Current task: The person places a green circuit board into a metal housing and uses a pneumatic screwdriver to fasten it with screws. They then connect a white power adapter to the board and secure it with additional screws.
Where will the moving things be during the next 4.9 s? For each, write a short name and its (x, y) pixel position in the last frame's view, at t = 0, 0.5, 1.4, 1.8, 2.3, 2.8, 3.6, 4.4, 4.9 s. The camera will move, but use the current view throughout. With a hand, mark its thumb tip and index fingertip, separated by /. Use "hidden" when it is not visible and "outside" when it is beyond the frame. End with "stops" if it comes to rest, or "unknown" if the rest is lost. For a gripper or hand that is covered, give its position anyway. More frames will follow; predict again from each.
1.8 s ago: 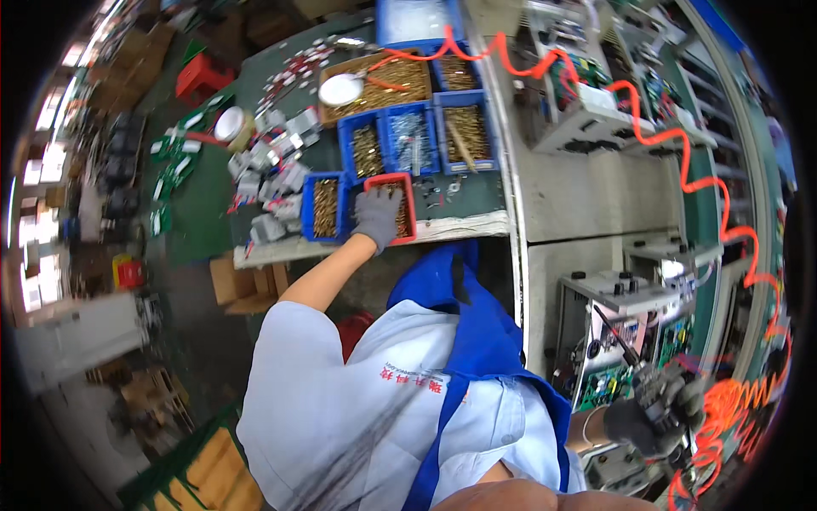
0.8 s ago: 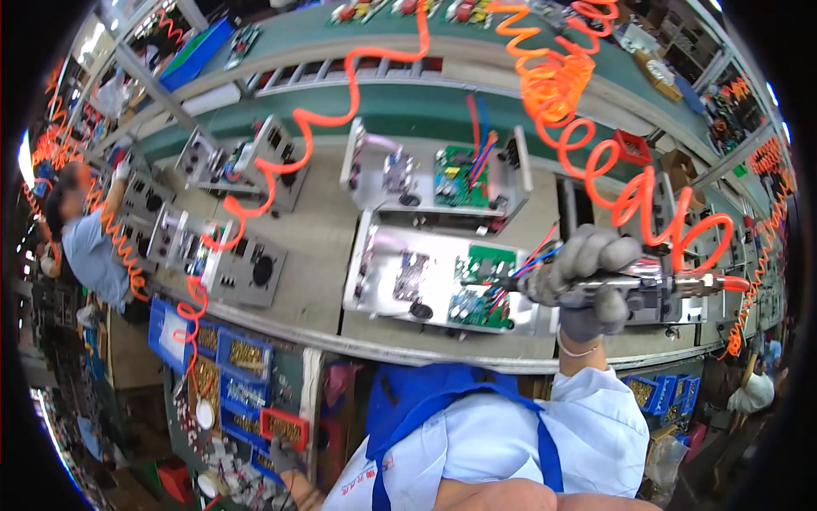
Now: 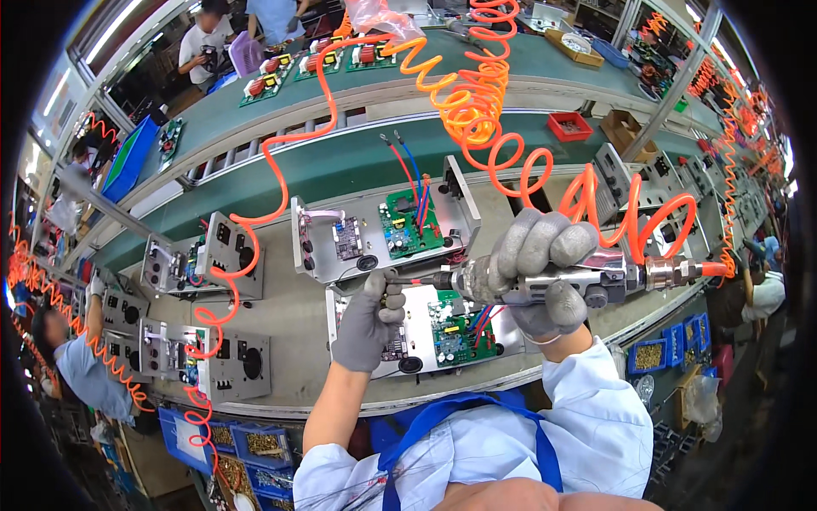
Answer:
pneumatic screwdriver: (562, 278) (456, 209) (426, 167) (396, 156) (391, 139) (427, 158) (416, 147) (406, 138) (455, 176)
handful of brass screws: (387, 299) (368, 261) (374, 245) (401, 261) (397, 254) (382, 244) (394, 253) (392, 250) (397, 254)
left hand: (374, 275)/(388, 274) (358, 238)/(373, 243) (362, 225)/(379, 223) (392, 242)/(403, 240) (390, 239)/(397, 234) (367, 224)/(380, 225) (386, 238)/(397, 233) (385, 233)/(395, 232) (382, 219)/(392, 217)
right hand: (567, 307)/(558, 256) (479, 215)/(461, 167) (421, 162)/(413, 133) (375, 159)/(373, 147) (371, 146)/(371, 136) (409, 148)/(395, 130) (393, 154)/(391, 140) (385, 145)/(384, 131) (467, 164)/(453, 134)

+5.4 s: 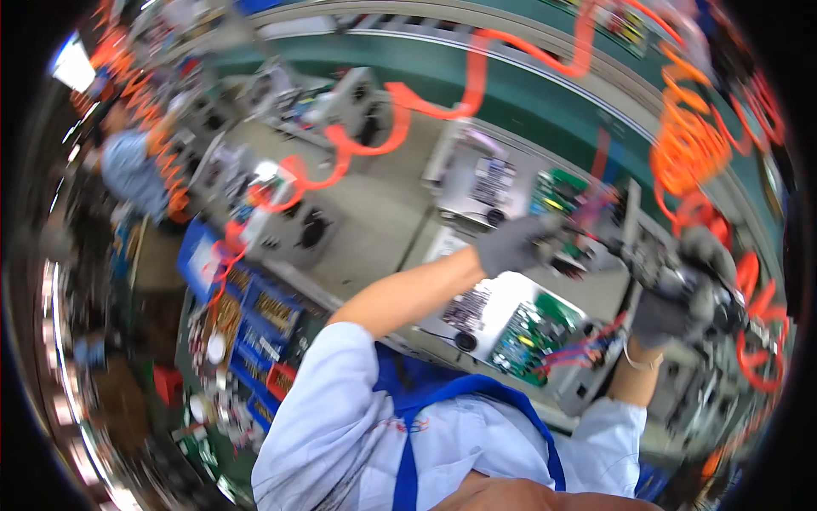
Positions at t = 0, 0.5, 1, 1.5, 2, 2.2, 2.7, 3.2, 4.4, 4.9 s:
pneumatic screwdriver: (677, 284) (683, 293) (658, 191) (641, 146) (653, 178) (656, 187) (636, 190) (631, 183) (624, 224) (648, 392)
handful of brass screws: (537, 245) (540, 257) (531, 250) (527, 245) (526, 231) (524, 229) (526, 229) (525, 230) (519, 228) (504, 321)
left hand: (557, 224)/(569, 229) (558, 228)/(567, 252) (541, 235)/(549, 241) (541, 226)/(546, 233) (538, 208)/(541, 216) (537, 201)/(539, 213) (539, 201)/(543, 213) (539, 204)/(544, 212) (528, 207)/(536, 208) (514, 286)/(528, 297)
right hand: (702, 295)/(715, 242) (695, 293)/(712, 255) (642, 172)/(651, 162) (623, 135)/(630, 129) (642, 161)/(645, 146) (653, 168)/(656, 150) (620, 179)/(619, 159) (617, 174)/(618, 155) (598, 216)/(600, 195) (663, 395)/(686, 349)

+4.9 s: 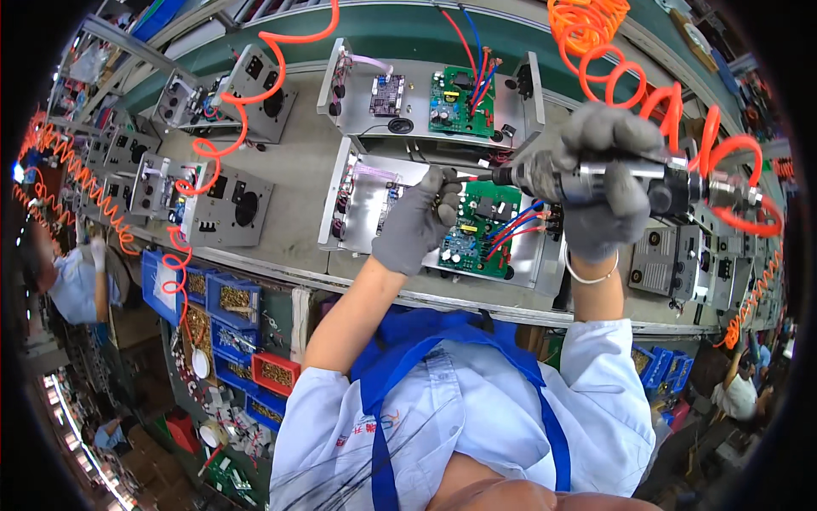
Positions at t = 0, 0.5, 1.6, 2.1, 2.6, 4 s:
pneumatic screwdriver: (600, 183) (593, 271) (580, 265) (562, 206) (541, 188) (560, 171)
handful of brass screws: (435, 208) (436, 244) (441, 253) (426, 265) (417, 269) (434, 255)
left hand: (431, 169)/(452, 177) (436, 210)/(458, 215) (444, 218)/(459, 222) (427, 247)/(444, 235) (418, 242)/(438, 243) (437, 228)/(450, 222)
right hand: (621, 180)/(615, 115) (617, 280)/(631, 215) (600, 261)/(603, 204) (536, 184)/(541, 159) (512, 173)/(515, 152) (524, 172)/(520, 141)

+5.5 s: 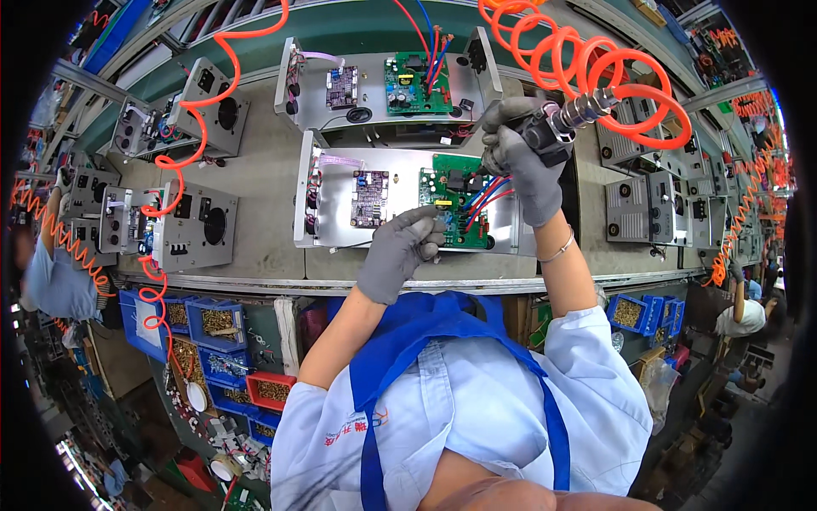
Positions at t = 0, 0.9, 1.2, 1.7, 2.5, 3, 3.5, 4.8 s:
pneumatic screwdriver: (536, 138) (623, 217) (608, 188) (617, 211) (577, 167) (571, 146) (524, 190) (533, 271)
handful of brass screws: (420, 245) (442, 221) (448, 220) (446, 210) hidden hidden hidden hidden
left hand: (422, 219)/(435, 212) (445, 183)/(469, 192) (451, 187)/(472, 191) (447, 173)/(462, 176) (481, 212)/(480, 205) (408, 204)/(419, 201) (400, 227)/(412, 220) (390, 239)/(402, 234)
right hand: (498, 133)/(498, 114) (617, 198)/(627, 152) (580, 168)/(583, 137) (628, 211)/(634, 158) (544, 153)/(553, 132) (532, 132)/(531, 111) (497, 174)/(502, 151) (508, 259)/(512, 235)

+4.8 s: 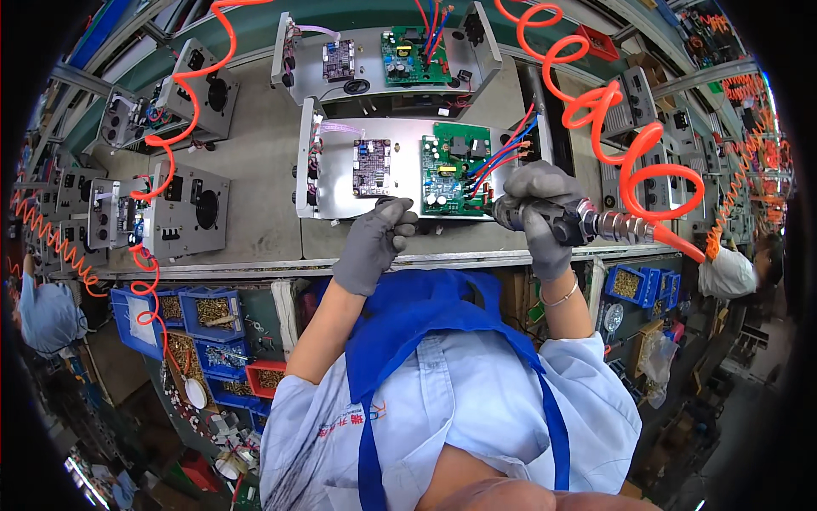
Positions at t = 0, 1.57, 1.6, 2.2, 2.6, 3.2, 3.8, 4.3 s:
pneumatic screwdriver: (555, 221) (513, 222) (513, 224) (517, 241) stops
blue wire with ring terminal: (503, 149) (503, 149) (503, 149) (471, 132) (416, 179) (441, 190) (452, 194) (452, 193)
red wire with ring terminal: (517, 130) (517, 130) (517, 130) (517, 130) (501, 151) (497, 178) (484, 183) (501, 195)
left hand: (395, 207)/(406, 204) (264, 351)/(250, 338) (274, 331)/(258, 316) (468, 154)/(470, 137) (357, 175)/(352, 167) (443, 229)/(443, 219) (442, 223)/(439, 212) (437, 224)/(433, 213)
right hand: (524, 216)/(529, 191) (499, 184)/(504, 176) (503, 183)/(508, 175) (527, 130)/(523, 87) (532, 159)/(540, 154) (503, 200)/(503, 193) (497, 209)/(492, 197) (448, 219)/(456, 214)

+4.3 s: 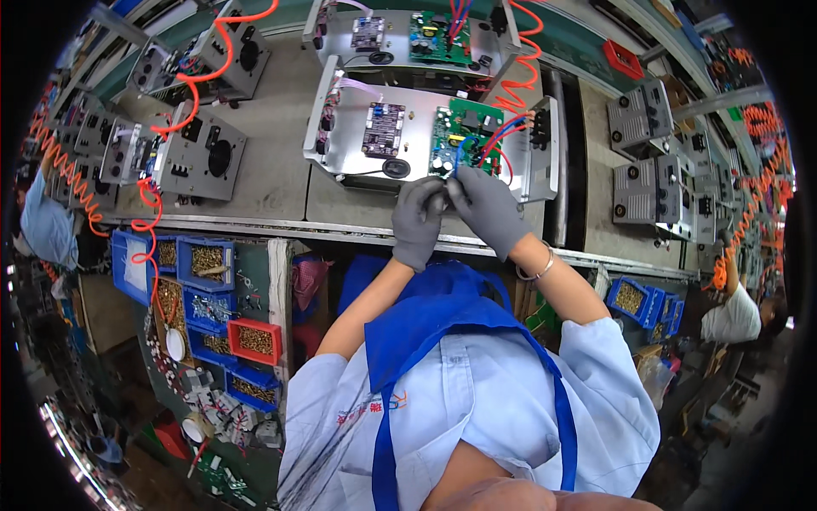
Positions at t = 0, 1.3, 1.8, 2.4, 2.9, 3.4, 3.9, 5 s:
blue wire with ring terminal: outside outside outside outside outside (432, 4) (424, 31) (439, 46)
red wire with ring terminal: outside outside outside outside outside outside (480, 35) (468, 36)
left hand: (441, 194)/(439, 182) (451, 188)/(452, 181) (438, 198)/(441, 199) (429, 203)/(422, 209) (435, 25)/(437, 16) outside (398, 48)/(400, 58) (429, 74)/(431, 71)
right hand: (452, 187)/(461, 184) (458, 176)/(465, 162) (456, 184)/(465, 174) (511, 167)/(510, 168) (506, 87)/(502, 90) outside (511, 46)/(512, 45) (477, 60)/(476, 61)

